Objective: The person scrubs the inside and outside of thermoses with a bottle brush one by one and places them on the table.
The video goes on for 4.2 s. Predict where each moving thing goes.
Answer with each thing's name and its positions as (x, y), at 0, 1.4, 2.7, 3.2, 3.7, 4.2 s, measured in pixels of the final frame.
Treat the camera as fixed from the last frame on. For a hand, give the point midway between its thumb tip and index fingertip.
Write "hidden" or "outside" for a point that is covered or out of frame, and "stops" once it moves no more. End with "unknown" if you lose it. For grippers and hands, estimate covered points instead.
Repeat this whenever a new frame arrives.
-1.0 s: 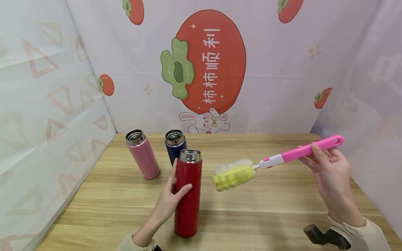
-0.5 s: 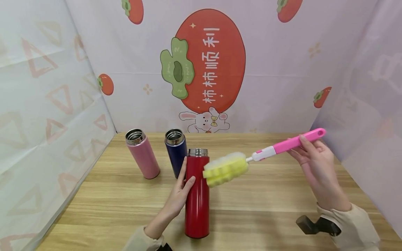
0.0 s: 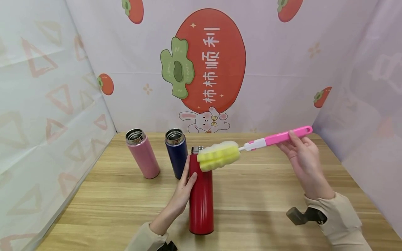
red thermos: (201, 191) (201, 183) (200, 196) (197, 193) (201, 192) (203, 192)
pink-handled sponge bottle brush: (254, 145) (246, 186) (254, 145) (261, 143) (260, 142) (257, 142)
left hand: (193, 164) (190, 158) (198, 172) (192, 170) stops
right hand: (293, 134) (273, 158) (290, 133) (299, 132) (299, 128) (295, 126)

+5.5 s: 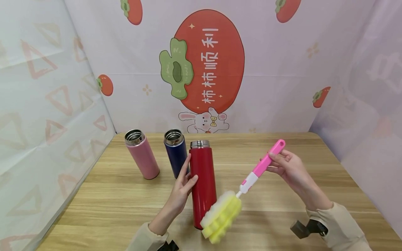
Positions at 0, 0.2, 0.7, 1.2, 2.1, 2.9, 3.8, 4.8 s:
red thermos: (203, 185) (203, 185) (205, 189) (205, 192) (201, 195) (206, 192) (205, 187) (204, 188)
pink-handled sponge bottle brush: (246, 186) (246, 187) (251, 162) (257, 146) (259, 141) (259, 148) (249, 175) (247, 178)
left hand: (194, 166) (194, 166) (196, 169) (196, 171) (199, 174) (198, 172) (196, 167) (196, 169)
right hand: (271, 156) (271, 155) (284, 140) (293, 133) (298, 131) (296, 133) (279, 147) (274, 148)

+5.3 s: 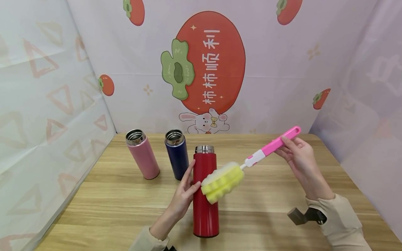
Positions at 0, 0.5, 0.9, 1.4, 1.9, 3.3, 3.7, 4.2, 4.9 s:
pink-handled sponge bottle brush: (251, 161) (258, 146) (261, 141) (264, 143) (264, 139) (246, 187) (250, 174) (257, 151) (266, 142)
right hand: (284, 138) (295, 132) (298, 130) (301, 130) (300, 122) (270, 153) (278, 145) (291, 134) (304, 132)

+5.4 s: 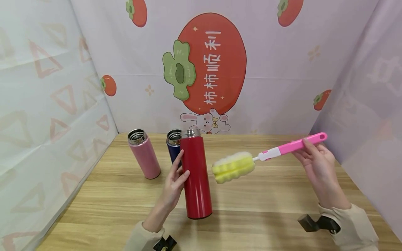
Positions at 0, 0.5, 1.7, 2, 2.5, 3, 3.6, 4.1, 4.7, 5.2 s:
red thermos: (196, 174) (187, 164) (189, 154) (189, 152) (185, 152) (183, 156) (185, 157) (187, 155) (188, 156) (195, 159)
pink-handled sponge bottle brush: (269, 154) (268, 166) (249, 176) (245, 178) (250, 180) (258, 178) (249, 179) (241, 184) (253, 184) (272, 179)
left hand: (185, 161) (175, 153) (174, 145) (174, 145) (173, 147) (170, 151) (170, 151) (174, 150) (178, 153) (191, 159)
right hand: (306, 140) (304, 150) (280, 161) (276, 164) (283, 164) (292, 164) (279, 164) (273, 167) (287, 169) (307, 168)

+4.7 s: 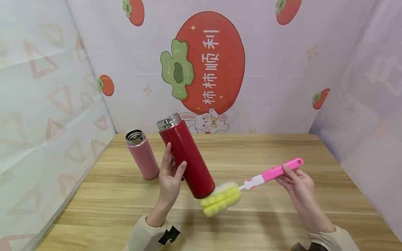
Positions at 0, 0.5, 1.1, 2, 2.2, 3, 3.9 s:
red thermos: (187, 156) (194, 159) (207, 161) (212, 154) (212, 153) (211, 156) (211, 157)
pink-handled sponge bottle brush: (252, 183) (272, 178) (273, 187) (261, 190) (259, 190) (253, 188) hidden
left hand: (177, 154) (190, 160) (205, 159) (210, 149) stops
right hand: (287, 169) (306, 167) (306, 172) (292, 175) (291, 175) (282, 176) unknown

